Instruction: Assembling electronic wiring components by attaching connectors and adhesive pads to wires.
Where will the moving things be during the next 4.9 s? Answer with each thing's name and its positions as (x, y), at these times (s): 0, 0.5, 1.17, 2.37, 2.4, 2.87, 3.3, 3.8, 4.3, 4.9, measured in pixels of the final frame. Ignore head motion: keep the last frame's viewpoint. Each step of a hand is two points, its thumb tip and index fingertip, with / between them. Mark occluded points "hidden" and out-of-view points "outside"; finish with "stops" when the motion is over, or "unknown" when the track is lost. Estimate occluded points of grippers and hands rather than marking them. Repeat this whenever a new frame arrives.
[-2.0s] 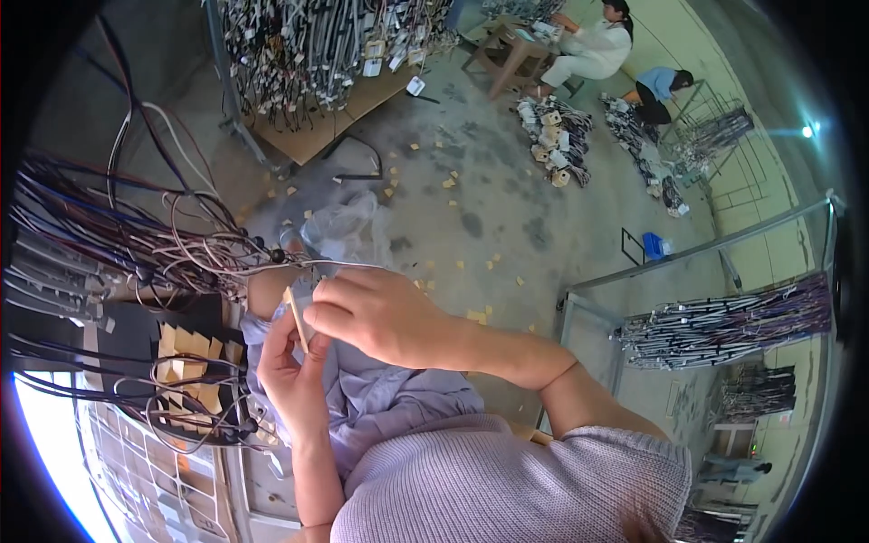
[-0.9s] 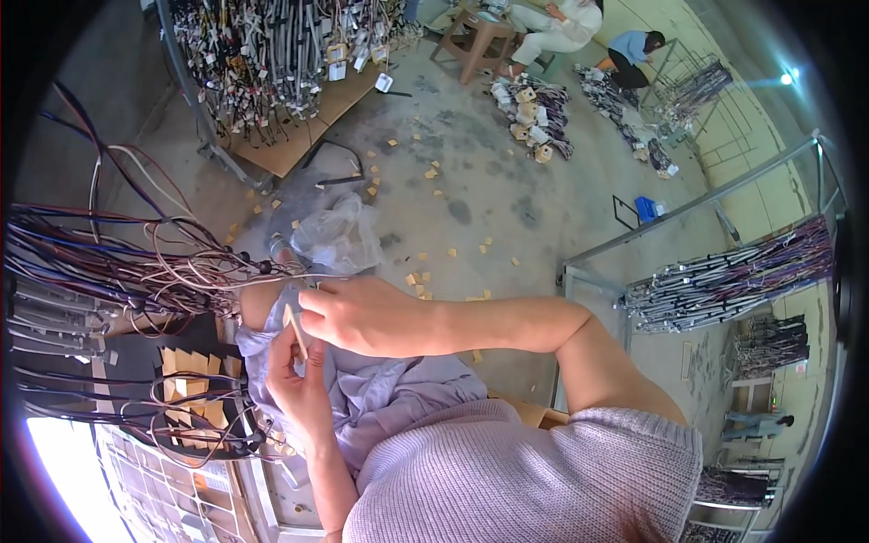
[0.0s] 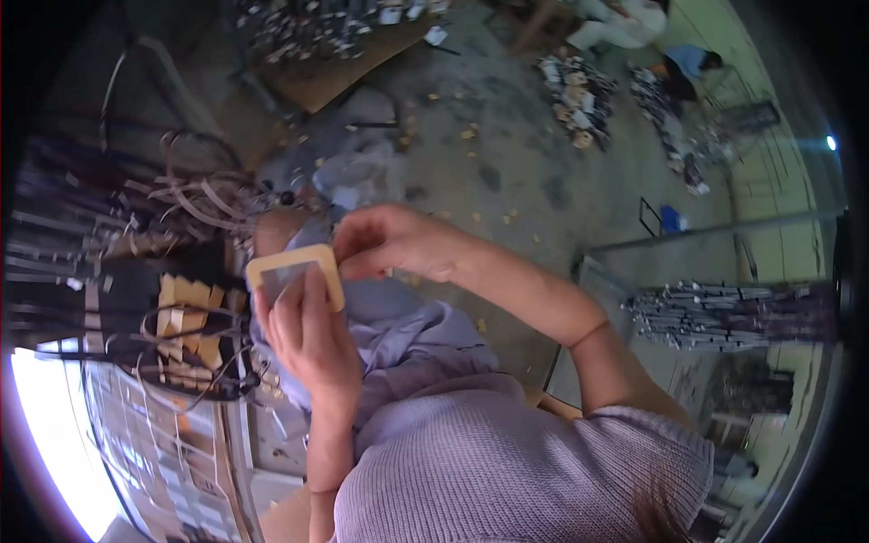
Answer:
square white plastic cover with yellow adhesive rim: (295, 281) (299, 271) (333, 267) (315, 263) (314, 266) (312, 269) (298, 279) (301, 285) (304, 272) (322, 244)
wire harness with white-brown lead and black connector: (339, 255) (356, 252) (355, 245) (319, 290) (319, 291) (324, 296) (322, 326) (326, 332) (319, 320) (324, 336)
left hand: (325, 300)/(316, 266) (326, 292)/(314, 260) (348, 300)/(338, 264) (307, 316)/(302, 294) (306, 316)/(302, 296) (301, 322)/(306, 302) (231, 349)/(325, 268) (231, 355)/(340, 275) (291, 348)/(336, 290) (304, 383)/(337, 307)
right hand: (345, 275)/(340, 264) (347, 271)/(348, 256) (366, 240)/(357, 241) (333, 280)/(333, 272) (333, 281)/(332, 273) (336, 289)/(336, 281) (333, 315)/(335, 308) (340, 313)/(338, 309) (335, 295)/(331, 285) (349, 289)/(333, 283)

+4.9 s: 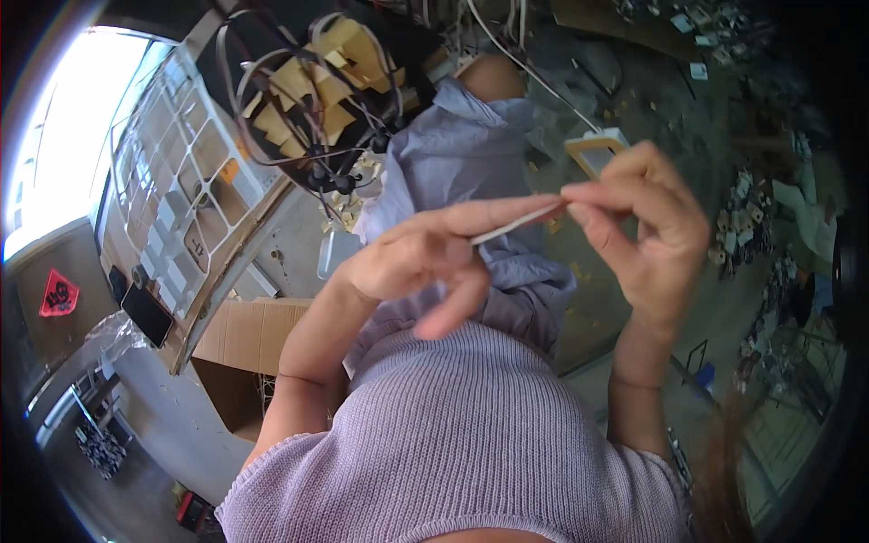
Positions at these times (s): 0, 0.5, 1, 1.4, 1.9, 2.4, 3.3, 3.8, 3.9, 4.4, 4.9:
square white plastic cover with yellow adhesive rim: (599, 152) (515, 147) (529, 149) (528, 156) (513, 154) (536, 164) (503, 150) (511, 143) (523, 156) (511, 157) (505, 158)
wire harness with white-brown lead and black connector: (516, 223) (482, 196) (524, 217) (537, 228) (524, 223) (514, 212) (530, 167) (533, 178) (530, 231) (509, 208) (496, 222)
black foam adhesive pad: hidden hidden hidden hidden (351, 20) (456, 0) (507, 195) (524, 216) (557, 130) (538, 235) (512, 223)
yellow backing paper: hidden hidden hidden hidden hidden hidden hidden (517, 212) (532, 196) (507, 172) (487, 187)
left hand: (459, 250)/(545, 210) (480, 214)/(483, 199) (502, 235)/(504, 221) (511, 240)/(516, 227) (501, 237)/(504, 224) (493, 222)/(494, 218) (490, 209)/(493, 203) (489, 233)/(501, 225) (495, 238)/(506, 231) (480, 217)/(484, 214) (486, 227)/(489, 219)
right hand: (574, 208)/(579, 192) (506, 186)/(505, 172) (358, 15)/(364, 5) (379, 6)/outside (364, 20)/(368, 8) (448, 7)/outside (504, 176)/(508, 169) (528, 181)/(525, 176) (578, 130)/(568, 123) (544, 213)/(549, 204) (512, 204)/(521, 190)

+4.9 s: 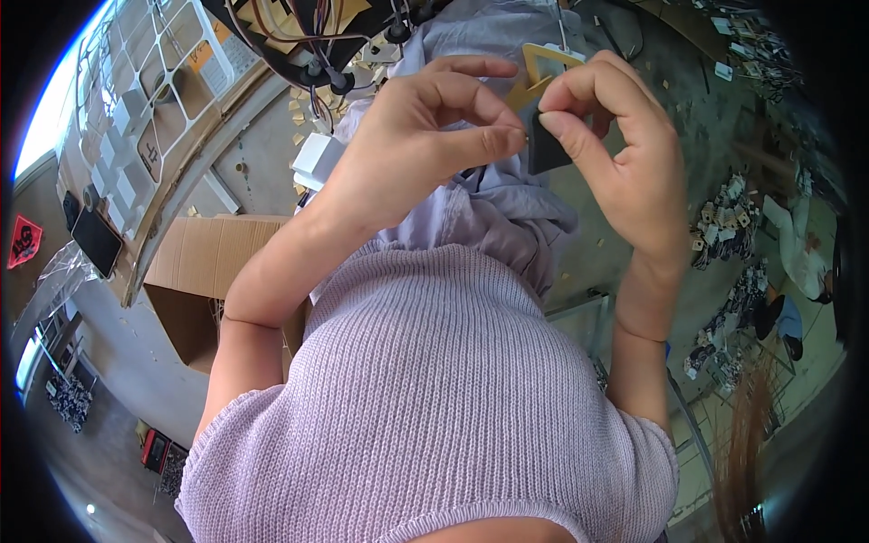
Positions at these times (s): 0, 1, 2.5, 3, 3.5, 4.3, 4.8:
square white plastic cover with yellow adhesive rim: (553, 68) (559, 87) (458, 283) (460, 312) (445, 228) (432, 110) (377, 221)
wire harness with white-brown lead and black connector: (527, 137) (485, 112) (465, 249) (482, 283) (445, 189) (445, 152) (499, 180)
black foam adhesive pad: (547, 143) (531, 115) hidden hidden hidden hidden hidden
left hand: (514, 140)/(518, 133) (501, 136)/(505, 100) (474, 291)/(494, 245) (465, 327)/(494, 283) (473, 214)/(473, 168) (442, 78)/(454, 66) (361, 277)/(401, 162)
right hand: (551, 121)/(565, 108) (531, 147)/(541, 85) (492, 252)/(485, 237) (508, 263)/(511, 256) (526, 187)/(542, 172) (448, 209)/(453, 171) (586, 150)/(543, 122)

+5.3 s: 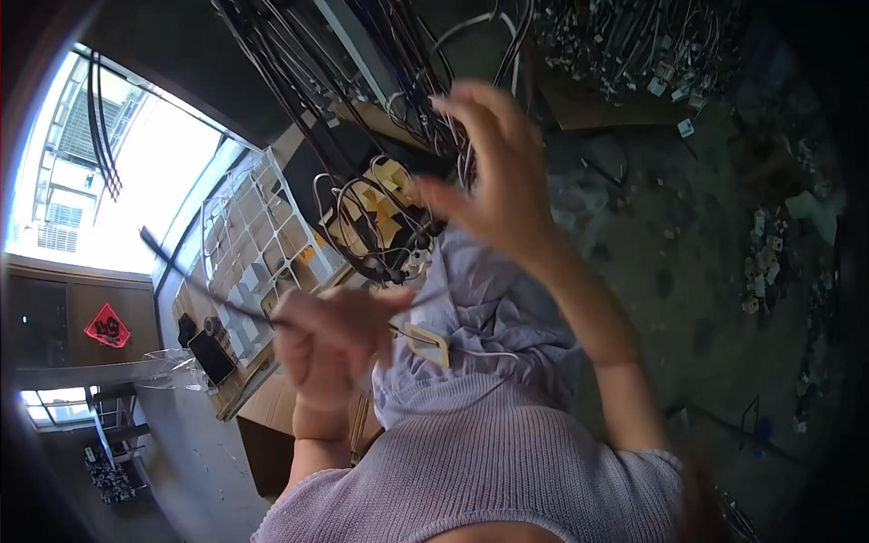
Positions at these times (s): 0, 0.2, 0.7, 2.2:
square white plastic cover with yellow adhesive rim: (426, 345) (409, 347) hidden hidden
wire harness with white-brown lead and black connector: (278, 323) (328, 454) (233, 354) (702, 290)
left hand: (284, 341)/(343, 349) (138, 454)/(154, 465) (197, 333)/(204, 324) (611, 351)/(620, 344)
right hand: (426, 190)/(449, 117) (478, 91)/(511, 47) outside unknown

